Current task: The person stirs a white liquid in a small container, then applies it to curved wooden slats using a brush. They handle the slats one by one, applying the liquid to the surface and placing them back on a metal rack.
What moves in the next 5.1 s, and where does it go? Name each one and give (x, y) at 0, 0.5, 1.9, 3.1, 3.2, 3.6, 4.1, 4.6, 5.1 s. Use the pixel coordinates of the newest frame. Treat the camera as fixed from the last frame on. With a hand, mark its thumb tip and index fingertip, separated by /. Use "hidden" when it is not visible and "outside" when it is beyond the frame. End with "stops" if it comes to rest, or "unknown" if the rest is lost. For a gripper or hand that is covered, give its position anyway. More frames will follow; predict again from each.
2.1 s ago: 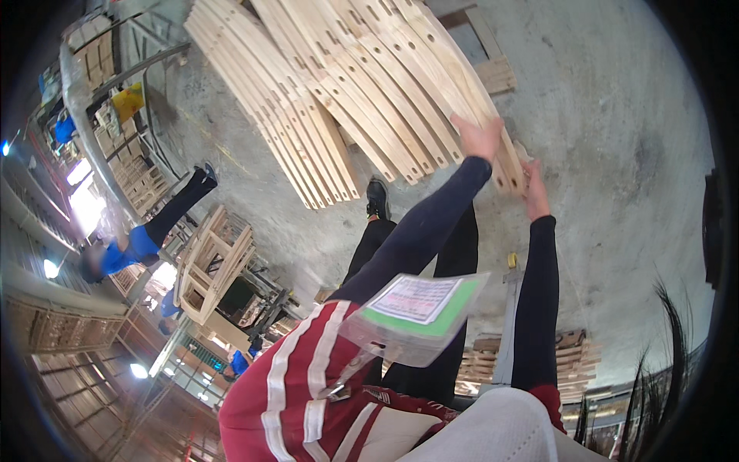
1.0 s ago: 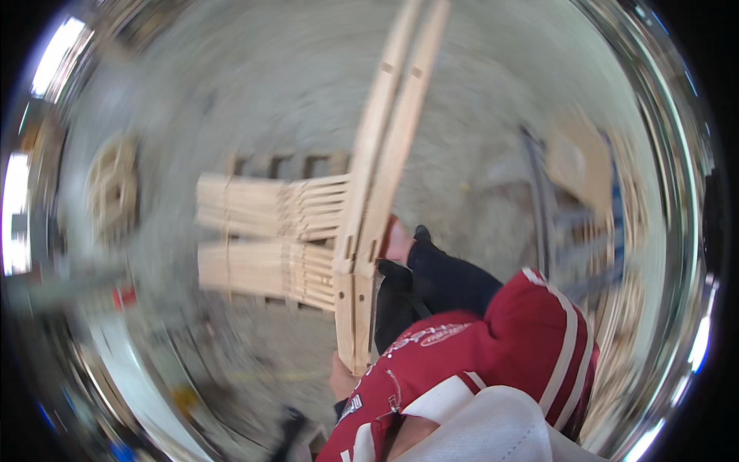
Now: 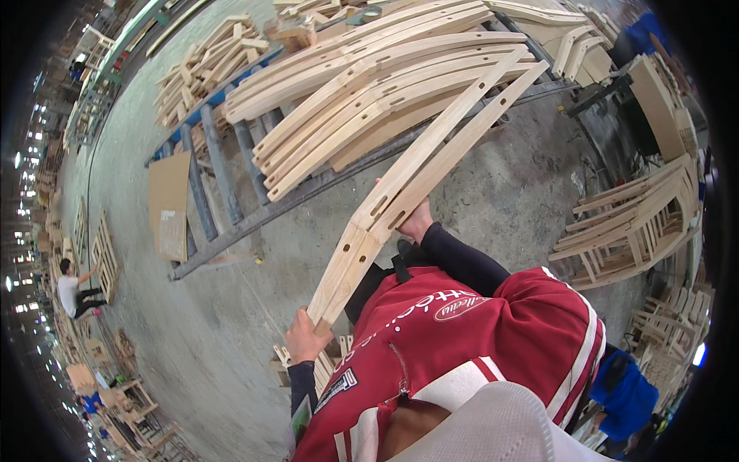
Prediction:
pair of curved wooden slats: (373, 228) (378, 98) (433, 36) stops
glue cup with green handle: (368, 15) (368, 15) (368, 15) (365, 28) (368, 25) (366, 18) (415, 17) (435, 24) (449, 30)
thin wooden applicator stick: hidden hidden hidden (397, 17) (404, 8) outside (484, 13) (488, 23) (488, 28)
left hand: (328, 331)/(305, 310) (312, 190)/(297, 163) (242, 171)/(235, 175) (346, 39)/(339, 36) (347, 32)/(342, 31) (352, 20)/(352, 22) (398, 7)/(403, 10) (423, 7)/(425, 12) (437, 16)/(439, 22)
right hand: (413, 179)/(385, 177) (427, 96)/(407, 93) (403, 45)/(412, 63) (394, 13)/(399, 18) outside/(407, 7) outside (479, 10)/(477, 11) (472, 24)/(471, 23) (490, 25)/(487, 27)

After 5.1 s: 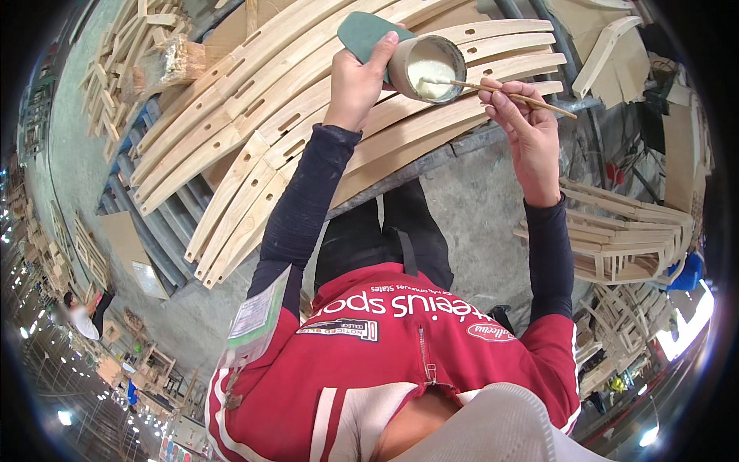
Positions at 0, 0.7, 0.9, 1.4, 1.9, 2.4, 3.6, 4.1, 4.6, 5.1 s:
glue cup with green handle: (418, 66) (404, 87) (401, 95) (393, 102) (385, 104) (373, 105) (413, 61) (418, 57) (392, 67) (382, 72)
thin wooden applicator stick: (501, 92) (539, 83) (531, 76) (524, 66) (530, 65) (506, 40) (506, 78) (493, 61) (508, 25) (505, 24)
left hand: (396, 37)/(402, 35) (379, 60)/(383, 56) (376, 68)/(379, 64) (365, 75)/(371, 73) (357, 79)/(364, 78) (345, 82)/(351, 80) (389, 33)/(393, 31) (394, 30)/(400, 30) (366, 45)/(373, 42) (354, 53)/(360, 50)
right hand: (507, 91)/(500, 85) (528, 78)/(530, 79) (518, 72)/(521, 73) (511, 65)/(516, 66) (517, 62)/(521, 63) (496, 37)/(501, 40) (483, 77)/(485, 75) (503, 57)/(492, 55) (497, 22)/(501, 24) (494, 21)/(500, 25)

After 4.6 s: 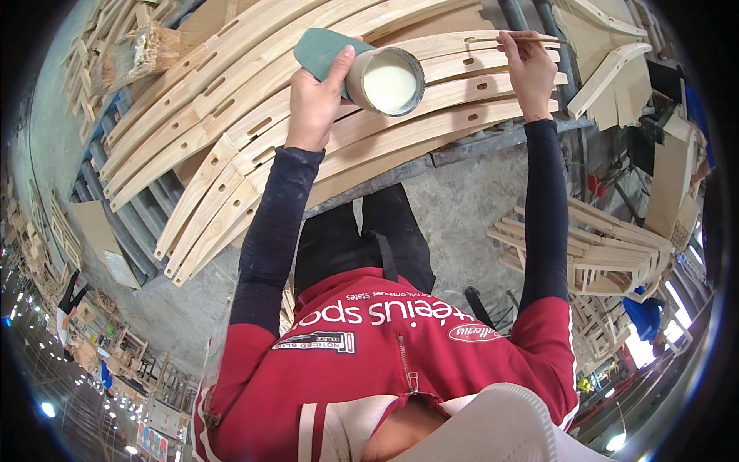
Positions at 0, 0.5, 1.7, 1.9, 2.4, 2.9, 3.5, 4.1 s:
glue cup with green handle: (378, 79) (365, 84) (379, 36) (381, 31) (351, 57) (345, 69) (338, 76) (337, 76)
thin wooden applicator stick: (515, 39) (512, 37) (468, 36) (467, 26) outside outside outside outside
left hand: (352, 48)/(360, 44) (337, 56)/(345, 51) (347, 6)/(356, 5) (347, 4)/(356, 4) (318, 34)/(327, 31) (311, 49)/(317, 42) (304, 55)/(312, 49) (304, 58)/(312, 53)
right hand: (503, 34)/(506, 36) (499, 33)/(505, 37) (478, 34)/(469, 32) (482, 20)/(473, 24) outside outside outside outside

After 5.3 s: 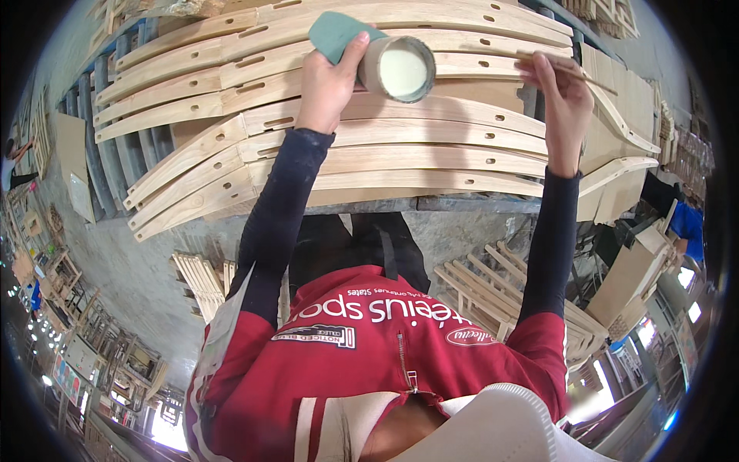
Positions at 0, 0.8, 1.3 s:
glue cup with green handle: (390, 66) (420, 53) (390, 82)
thin wooden applicator stick: (545, 64) (508, 71) (533, 10)
left hand: (366, 34)/(375, 33) (394, 18)/(400, 15) (362, 49)/(370, 43)
right hand: (538, 60)/(533, 53) (530, 70)/(516, 65) (532, 5)/(537, 11)

